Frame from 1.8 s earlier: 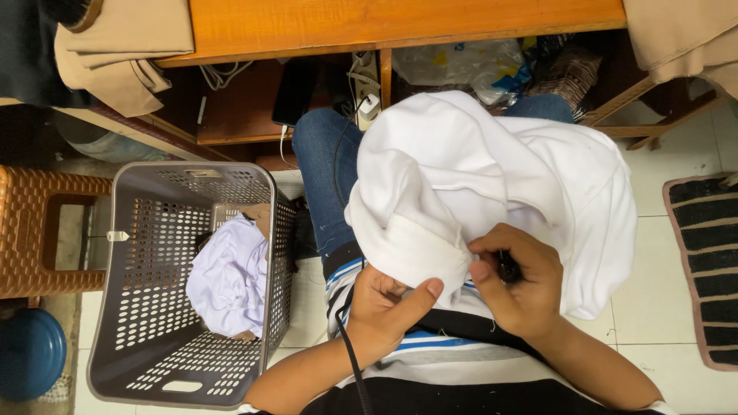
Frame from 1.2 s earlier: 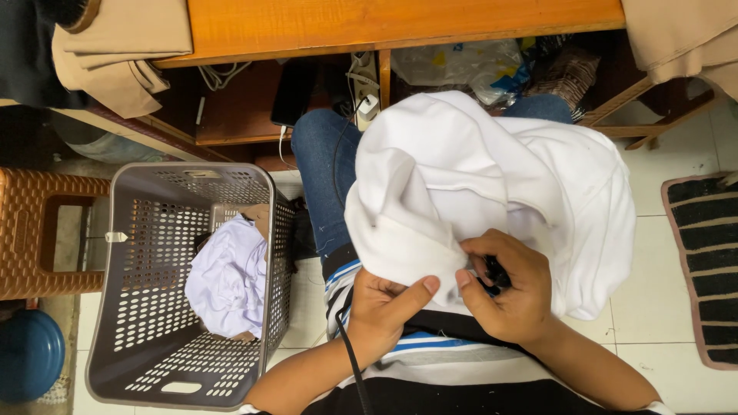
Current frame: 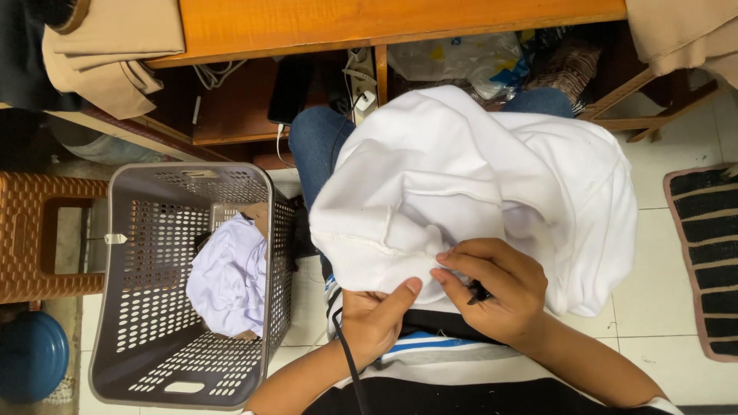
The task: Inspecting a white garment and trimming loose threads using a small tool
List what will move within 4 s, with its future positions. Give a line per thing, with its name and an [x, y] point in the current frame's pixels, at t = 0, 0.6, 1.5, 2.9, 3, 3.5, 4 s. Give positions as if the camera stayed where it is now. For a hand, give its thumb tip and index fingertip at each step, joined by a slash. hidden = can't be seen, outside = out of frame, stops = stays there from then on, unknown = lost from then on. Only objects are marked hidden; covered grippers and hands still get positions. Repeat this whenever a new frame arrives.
small black thread snips: [477, 292] [499, 265] [486, 272] [476, 272] [474, 271] stops
left hand: [418, 281]/[415, 247] [430, 274]/[410, 295] [432, 278]/[388, 316] [440, 287]/[439, 284] [439, 285]/[438, 277] [440, 285]/[440, 282] [440, 284]/[434, 290]
right hand: [436, 263]/[445, 258] [469, 255]/[470, 270] [476, 276]/[492, 264] [467, 275]/[480, 261] [464, 277]/[478, 259] stops

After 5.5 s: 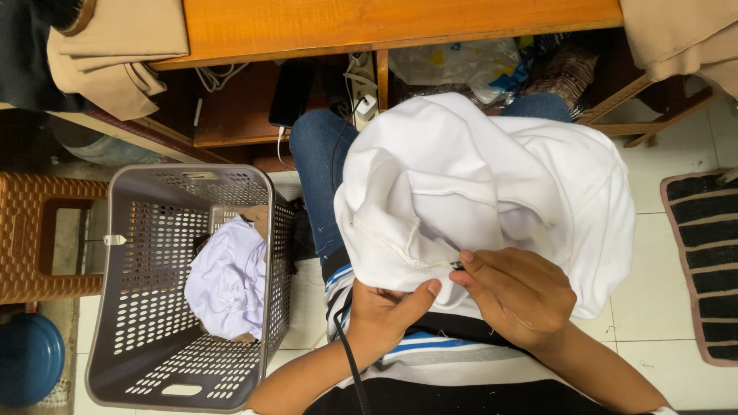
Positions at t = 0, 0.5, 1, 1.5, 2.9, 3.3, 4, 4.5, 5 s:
small black thread snips: [461, 267] [458, 267] [454, 276] [455, 277] [448, 276] stops
left hand: [438, 284]/[438, 264] [440, 284]/[441, 264] [432, 277]/[429, 257] [432, 274]/[425, 254] [432, 279]/[423, 262] [434, 279]/[425, 261] [435, 283]/[422, 265] [439, 284]/[424, 268] [440, 285]/[428, 265]
right hand: [453, 274]/[469, 260] [450, 275]/[466, 257] [447, 284]/[460, 268] [445, 284]/[458, 264] [442, 284]/[452, 266] [440, 284]/[452, 267] [442, 286]/[450, 268] [449, 286]/[454, 276] [445, 286]/[449, 276]

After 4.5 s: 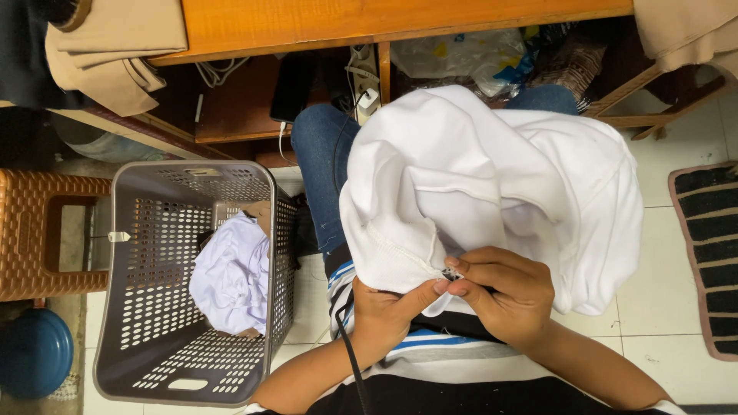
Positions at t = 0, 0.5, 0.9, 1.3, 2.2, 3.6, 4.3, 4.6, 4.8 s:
white garment: [490, 188] [490, 187] [489, 189] [473, 196] [508, 172] [517, 188] [518, 189] [513, 187] [510, 191]
small black thread snips: [453, 276] [451, 274] [508, 260] [689, 284] [662, 93] [570, 281] [607, 255] [510, 277] [590, 257]
left hand: [441, 281]/[426, 265] [443, 283]/[430, 262] [402, 269]/[393, 234] [327, 275]/[327, 218] [352, 195]/[368, 163] [429, 292]/[414, 229] [420, 288]/[413, 226] [423, 292]/[411, 216] [422, 284]/[400, 217]
right hand: [452, 284]/[456, 273] [447, 284]/[451, 274] [517, 271]/[506, 260] [657, 285]/[674, 270] [611, 87]/[631, 72] [518, 283]/[523, 272] [573, 247]/[547, 248] [457, 290]/[465, 272] [553, 260]/[551, 257]

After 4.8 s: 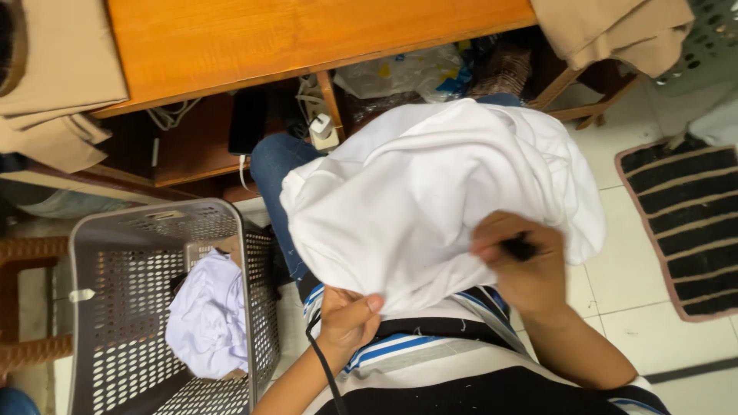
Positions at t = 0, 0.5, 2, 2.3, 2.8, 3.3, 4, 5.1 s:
white garment: [444, 196] [447, 186] [503, 158] [502, 171] [505, 172] [501, 168] [506, 175] [494, 171]
small black thread snips: [518, 247] [570, 227] [506, 278] [561, 345] [456, 354] [535, 266] [524, 306] hidden
left hand: [379, 295]/[353, 234] [421, 243]/[403, 222] [376, 241]/[338, 183] [390, 269]/[355, 201] [439, 246]/[461, 256] [366, 243]/[386, 195] [344, 238]/[402, 210] [331, 226]/[373, 198]
right hand: [488, 255]/[486, 252] [549, 217]/[558, 203] [495, 255]/[486, 252] [532, 317]/[536, 302] [437, 313]/[446, 308] [519, 261]/[530, 256] [494, 304]/[497, 286] [720, 300]/[720, 294]

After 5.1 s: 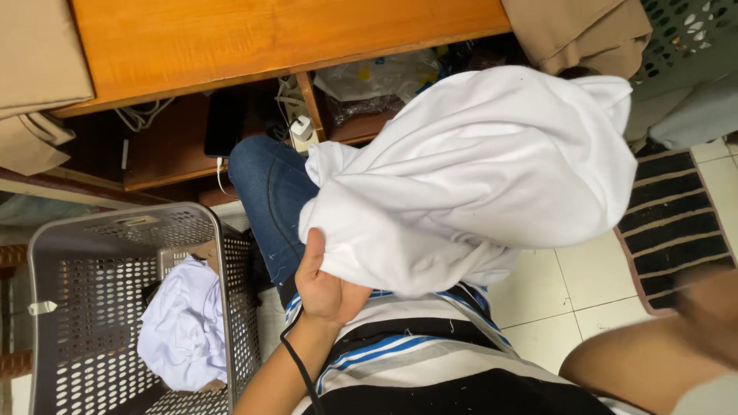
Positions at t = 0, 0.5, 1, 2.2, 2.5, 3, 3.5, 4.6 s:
white garment: [473, 175] [463, 177] [514, 150] [501, 144] [544, 146] [455, 182] [452, 216] [423, 215]
small black thread snips: hidden [545, 201] hidden hidden hidden [495, 239] hidden [683, 192]
left hand: [312, 231]/[355, 202] [292, 235]/[326, 205] [142, 98]/[259, 57] [361, 214]/[365, 164] [331, 179]/[279, 115] [328, 217]/[326, 143] [183, 238]/[150, 159] [238, 234]/[243, 197]
right hand: [680, 294]/[681, 289] [553, 199]/[525, 187] outside unknown

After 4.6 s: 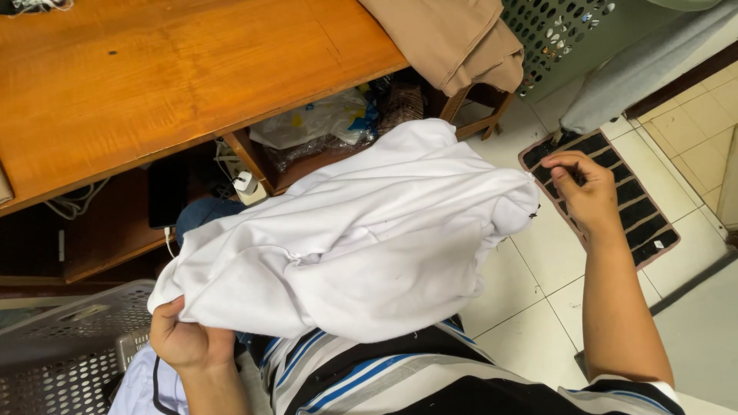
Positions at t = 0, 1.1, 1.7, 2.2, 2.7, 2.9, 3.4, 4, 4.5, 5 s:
white garment: [363, 240] [373, 236] [372, 239] [377, 236] [380, 234] [380, 231] [373, 236] [386, 228] [387, 228] [381, 227]
small black thread snips: [574, 173] hidden [497, 234] [575, 225] [538, 217] [551, 185] [549, 180] [385, 291] [531, 190] [459, 286]
left hand: [181, 298]/[182, 261] [254, 280]/[259, 291] [275, 284]/[251, 316] [258, 293]/[256, 301] [251, 291]/[250, 277] [234, 294]/[219, 269] [215, 290]/[213, 257] [233, 344]/[239, 282] [298, 314]/[276, 273] [341, 329]/[340, 316]
right hand: [551, 167]/[546, 166] [471, 253]/[461, 257] [472, 232]/[463, 233] [541, 243]/[530, 229] [513, 223]/[507, 222] [531, 189]/[527, 189] [533, 180]/[533, 179] [363, 296]/[361, 280] [498, 183]/[510, 170] [433, 275]/[426, 258]

